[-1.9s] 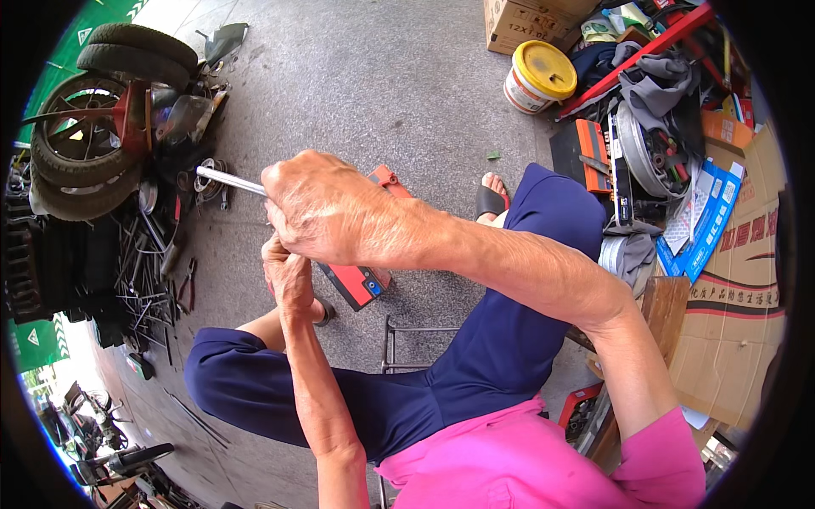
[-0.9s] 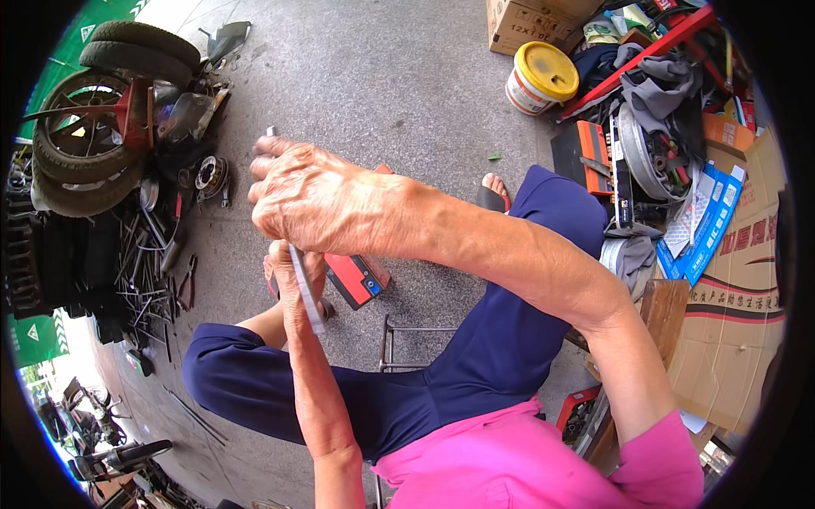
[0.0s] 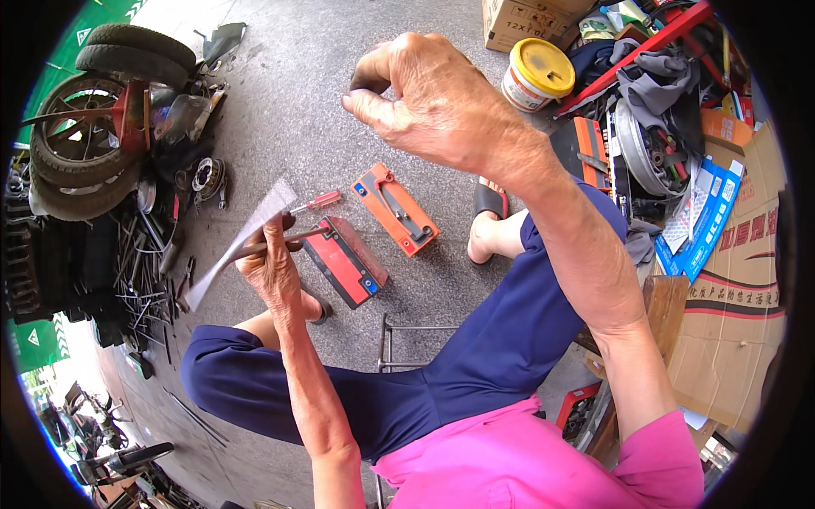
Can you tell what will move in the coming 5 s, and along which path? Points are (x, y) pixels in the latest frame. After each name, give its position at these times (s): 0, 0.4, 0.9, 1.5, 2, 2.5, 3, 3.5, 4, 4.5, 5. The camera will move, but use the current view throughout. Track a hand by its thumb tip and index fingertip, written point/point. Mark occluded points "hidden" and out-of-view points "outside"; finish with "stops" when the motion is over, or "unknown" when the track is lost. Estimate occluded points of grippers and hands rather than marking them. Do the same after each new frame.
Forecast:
metal T-handle socket wrench: (251, 247) (246, 216) (255, 234) (238, 232) (250, 221) (247, 254) (233, 268) (218, 284) (111, 350) (129, 361) (131, 359)
left hand: (274, 212)/(288, 223) (281, 218)/(273, 199) (292, 206)/(291, 211) (281, 221)/(269, 217) (288, 222)/(282, 206) (289, 214)/(281, 219) (242, 232)/(276, 231) (219, 258)/(273, 274) (106, 325)/(156, 309) (109, 343)/(158, 318) (111, 341)/(159, 318)
right hand: (351, 102)/(367, 87) (352, 116)/(379, 109) (379, 182)/(392, 179) (362, 265)/(368, 262) (343, 240)/(347, 230) (327, 240)/(327, 228) (329, 235)/(326, 229) (371, 302)/(373, 293) (377, 277)/(374, 272) (380, 275)/(378, 267) (376, 284)/(377, 281)

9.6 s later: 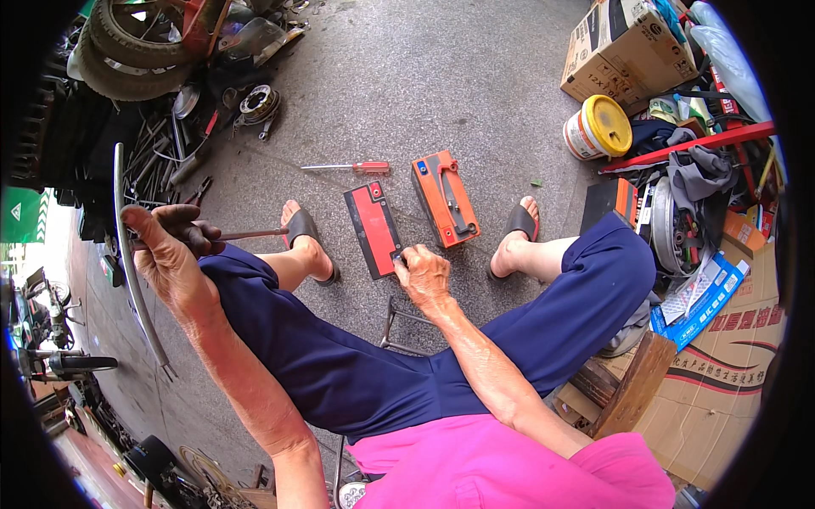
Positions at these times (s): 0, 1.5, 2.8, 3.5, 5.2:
metal T-handle socket wrench: (140, 243) hidden (494, 289) (462, 284) (450, 272)
right hand: (397, 263)/(406, 259) (394, 260)/(403, 258) (510, 303)/(508, 289) (467, 306)/(444, 292) (453, 278)/(451, 236)

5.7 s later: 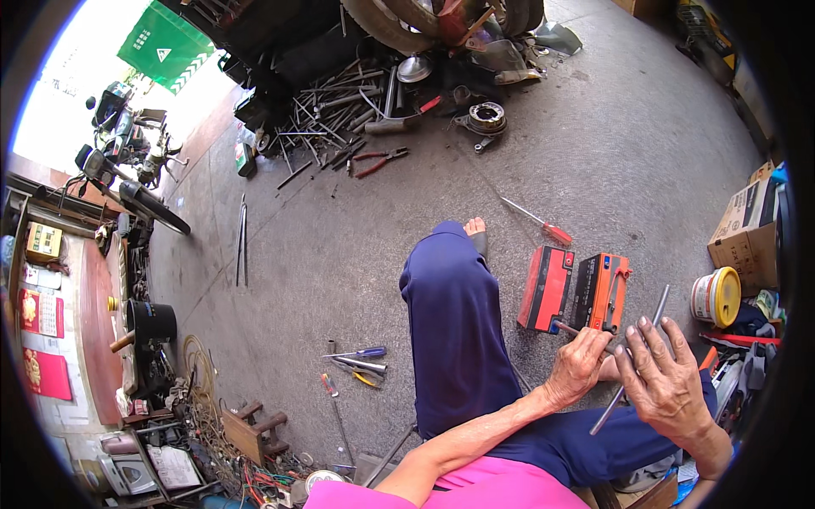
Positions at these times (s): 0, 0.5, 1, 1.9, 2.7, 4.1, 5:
metal T-handle socket wrench: (619, 352) (604, 355) (617, 356) (614, 343) (654, 255) (654, 231) (653, 218)
left hand: (600, 352)/(608, 333) (598, 344)/(603, 329) (600, 354)/(609, 337) (592, 335)/(597, 324) (630, 282)/(622, 279) (626, 260)/(622, 260) (635, 252)/(631, 250)
right hand: (631, 375)/(629, 347) (658, 363)/(670, 357) (642, 382)/(640, 351) (634, 349)/(642, 324) (683, 285)/(695, 275) (682, 269)/(688, 270) (677, 251)/(675, 251)

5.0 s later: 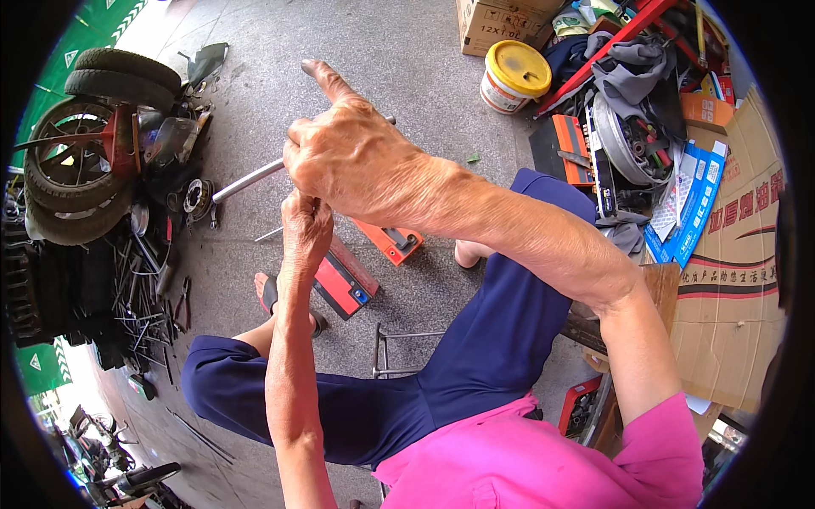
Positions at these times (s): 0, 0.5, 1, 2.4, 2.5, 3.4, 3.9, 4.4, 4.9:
metal T-handle socket wrench: (283, 164) (297, 151) (286, 167) (286, 174) (276, 183) (268, 172) (298, 155) (285, 154) (290, 175)
left hand: (325, 190)/(325, 191) (320, 181)/(318, 170) (324, 185)/(322, 174) (319, 206)/(297, 189) (318, 207)/(297, 192) (309, 182)/(312, 170) (323, 189)/(322, 179) (320, 179)/(318, 169) (317, 176)/(318, 169)
right hand: (309, 173)/(310, 173) (245, 215)/(261, 153) (269, 209)/(311, 156) (284, 204)/(283, 196) (280, 207)/(278, 203) (285, 153)/(283, 140) (294, 265)/(292, 246) (279, 217)/(316, 203) (325, 105)/(345, 83)

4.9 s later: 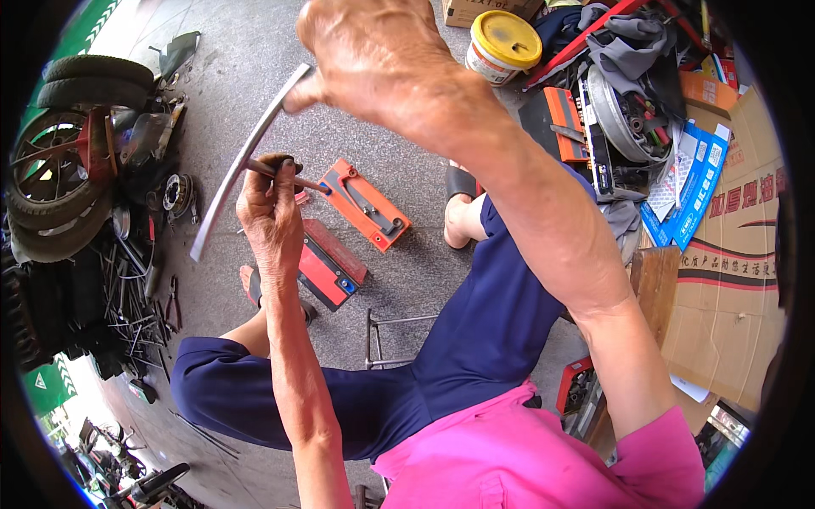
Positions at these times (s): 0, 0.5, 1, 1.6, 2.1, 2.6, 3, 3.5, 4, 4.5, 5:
metal T-handle socket wrench: (260, 167) (264, 158) (263, 150) (241, 179) (253, 168) (256, 179) (234, 162) (244, 179) (224, 174) (204, 214) (167, 252)
left hand: (289, 165)/(289, 157) (286, 161)/(280, 149) (291, 159)/(286, 140) (279, 160)/(278, 166) (279, 168)/(273, 154) (289, 161)/(290, 158) (287, 168)/(275, 151) (294, 158)/(293, 162) (278, 170)/(269, 154) (245, 194)/(242, 192) (173, 233)/(174, 227)
right hand: (289, 88)/(311, 60) (307, 29)/(339, 27) (365, 41)/(400, 41) (369, 72)/(389, 47) (357, 87)/(367, 47) (348, 102)/(351, 62) (346, 116)/(349, 62) (347, 129)/(347, 79) (353, 139)/(342, 101) (341, 141)/(339, 136) (313, 162)/(321, 177)

